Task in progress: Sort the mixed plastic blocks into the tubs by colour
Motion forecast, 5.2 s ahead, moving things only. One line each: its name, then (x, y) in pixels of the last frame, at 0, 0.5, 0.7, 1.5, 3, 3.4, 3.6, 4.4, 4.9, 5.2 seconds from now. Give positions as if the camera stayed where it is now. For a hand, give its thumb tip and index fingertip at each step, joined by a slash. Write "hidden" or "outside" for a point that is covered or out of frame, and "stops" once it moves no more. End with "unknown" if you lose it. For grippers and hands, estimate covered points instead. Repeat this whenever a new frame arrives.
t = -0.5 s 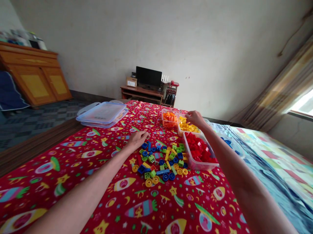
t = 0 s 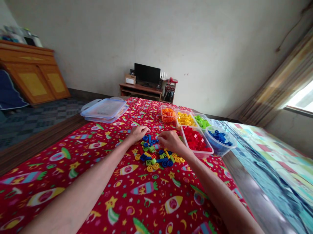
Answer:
right hand: (159, 139)/(159, 145) (153, 156)/(152, 157) (153, 157)/(153, 159) (156, 150)/(155, 149) (147, 146)/(143, 150) (141, 153)/(138, 155) (142, 156)/(138, 152) (151, 145)/(142, 126) (186, 135)/(180, 119) (196, 136)/(190, 128)

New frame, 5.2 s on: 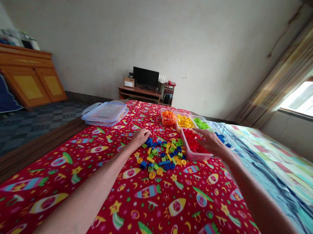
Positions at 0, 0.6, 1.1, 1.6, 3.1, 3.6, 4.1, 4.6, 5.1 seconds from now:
left hand: (149, 132)/(151, 136) (149, 133)/(151, 137) (147, 142)/(146, 145) (150, 149)/(153, 149) (165, 145)/(165, 144) (171, 138)/(173, 129) (168, 147)/(170, 147) (166, 134)/(167, 128) (163, 129)/(164, 128)
right hand: (197, 138)/(191, 130) (168, 144)/(166, 144) (169, 142)/(166, 144) (167, 146)/(164, 146) (171, 130)/(174, 134) (170, 130)/(168, 133) (174, 129)/(177, 130) (172, 132)/(173, 134) (170, 133)/(172, 136)

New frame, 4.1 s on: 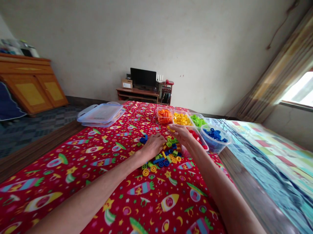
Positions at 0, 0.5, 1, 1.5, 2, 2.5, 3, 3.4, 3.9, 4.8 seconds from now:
bunch of yellow blocks: (171, 130) (168, 133) (166, 134) (177, 120) hidden hidden hidden hidden hidden hidden
left hand: (164, 145)/(166, 145) (160, 132)/(161, 127) (157, 127)/(158, 126) (145, 131)/(147, 135) (145, 131)/(147, 136) (170, 146)/(170, 143) (176, 158)/(177, 152) (159, 141)/(159, 141) (150, 137)/(153, 137) (151, 136)/(151, 136)
right hand: (167, 126)/(171, 127) (164, 130)/(167, 131) (162, 131)/(165, 134) (175, 118)/(177, 120) (181, 109)/(182, 111) (183, 109)/(182, 113) (179, 114)/(176, 115) (174, 125)/(171, 128) (166, 139)/(158, 137) (162, 139)/(164, 136)

